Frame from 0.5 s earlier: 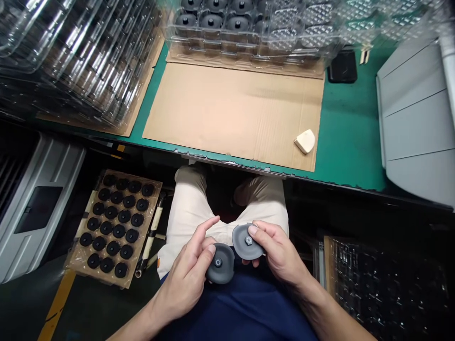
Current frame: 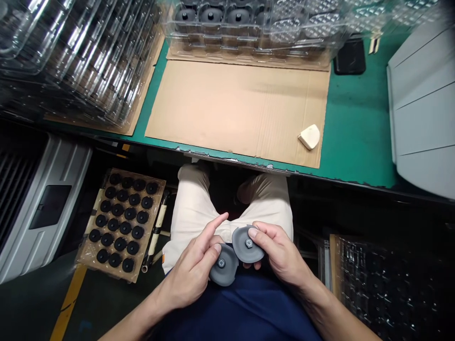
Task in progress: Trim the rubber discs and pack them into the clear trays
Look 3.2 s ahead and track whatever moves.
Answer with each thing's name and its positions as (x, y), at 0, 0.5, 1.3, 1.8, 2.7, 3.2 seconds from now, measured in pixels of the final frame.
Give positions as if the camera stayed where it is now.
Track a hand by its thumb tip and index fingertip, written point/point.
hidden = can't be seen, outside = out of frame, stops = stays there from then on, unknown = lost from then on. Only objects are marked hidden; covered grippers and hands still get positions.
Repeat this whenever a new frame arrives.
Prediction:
dark grey rubber disc: (223, 264) (219, 261) (226, 238) (225, 235) (228, 233) (223, 234)
dark grey rubber disc: (248, 243) (242, 248) (246, 234) (247, 234) (248, 228) (242, 229)
left hand: (221, 240)/(225, 214) (220, 237)/(227, 216) (218, 237)/(213, 219) (220, 242)/(215, 218) (223, 238)/(213, 216) (222, 233)/(222, 215)
right hand: (246, 228)/(246, 248) (239, 230)/(243, 251) (248, 222)/(245, 238) (250, 222)/(245, 238) (247, 214)/(249, 232) (241, 214)/(246, 234)

